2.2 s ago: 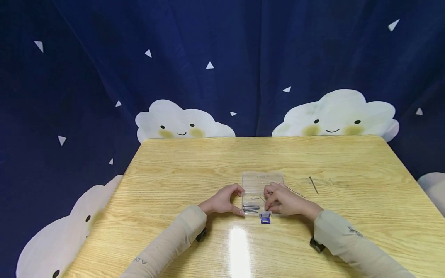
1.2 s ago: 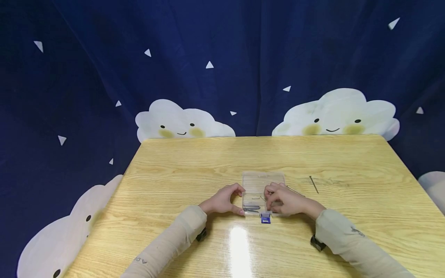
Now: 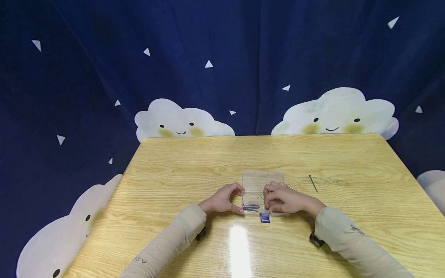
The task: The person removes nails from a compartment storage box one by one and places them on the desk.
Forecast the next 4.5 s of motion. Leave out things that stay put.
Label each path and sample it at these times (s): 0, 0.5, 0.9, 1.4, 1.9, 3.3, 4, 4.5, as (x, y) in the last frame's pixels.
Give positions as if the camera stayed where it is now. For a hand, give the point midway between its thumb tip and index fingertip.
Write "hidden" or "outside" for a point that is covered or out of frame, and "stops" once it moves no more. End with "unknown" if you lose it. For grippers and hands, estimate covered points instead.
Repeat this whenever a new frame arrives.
long dark metal nail: hidden hidden (274, 206) (273, 207) hidden hidden (281, 201) (292, 196)
right hand: (270, 210) (269, 207) (269, 201) (272, 206) (268, 208) (271, 205) (278, 193) (289, 189)

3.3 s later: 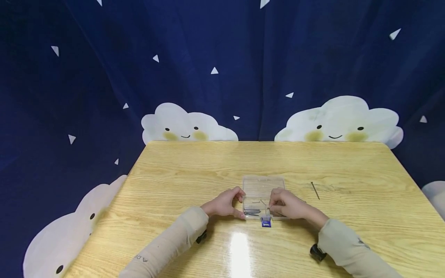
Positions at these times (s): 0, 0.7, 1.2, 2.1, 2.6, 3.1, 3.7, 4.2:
long dark metal nail: hidden (282, 206) (294, 201) (311, 198) (317, 196) (320, 192) stops
right hand: (272, 209) (280, 198) (291, 194) (310, 189) (316, 185) (318, 183) stops

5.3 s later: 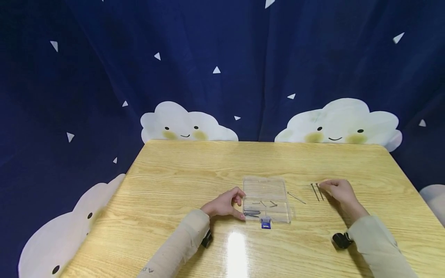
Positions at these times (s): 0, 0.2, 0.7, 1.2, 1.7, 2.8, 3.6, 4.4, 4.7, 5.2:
right hand: (322, 184) (321, 185) (319, 185) (305, 191) (291, 200) (274, 213) stops

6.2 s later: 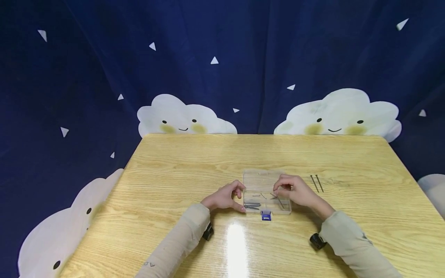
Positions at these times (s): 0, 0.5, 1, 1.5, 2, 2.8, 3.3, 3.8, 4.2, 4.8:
long dark metal nail: (280, 201) (286, 199) (294, 195) (304, 192) (312, 191) (319, 185) stops
right hand: (276, 192) (282, 189) (293, 185) (302, 182) (309, 180) (316, 174) (315, 173) (315, 171) (311, 172) (296, 179)

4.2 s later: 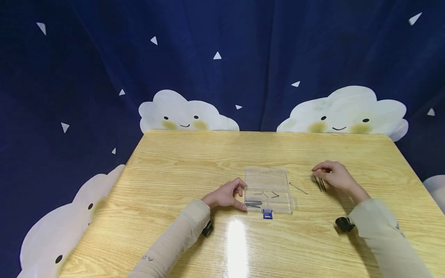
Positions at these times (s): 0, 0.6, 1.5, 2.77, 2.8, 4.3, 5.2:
right hand: (315, 171) (299, 179) (276, 188) (253, 203) (253, 203) (250, 205) (253, 202)

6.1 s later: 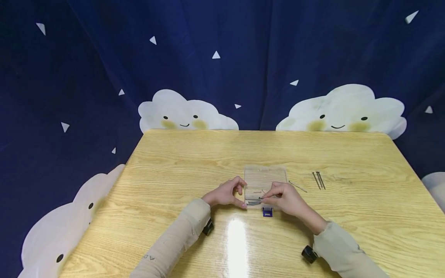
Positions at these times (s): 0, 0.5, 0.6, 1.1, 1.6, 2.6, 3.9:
short dark metal nail: (264, 198) (277, 199) (281, 199) (292, 200) (303, 202) (319, 203) (322, 202)
right hand: (264, 200) (277, 200) (280, 201) (292, 203) (303, 205) (320, 206) (325, 199)

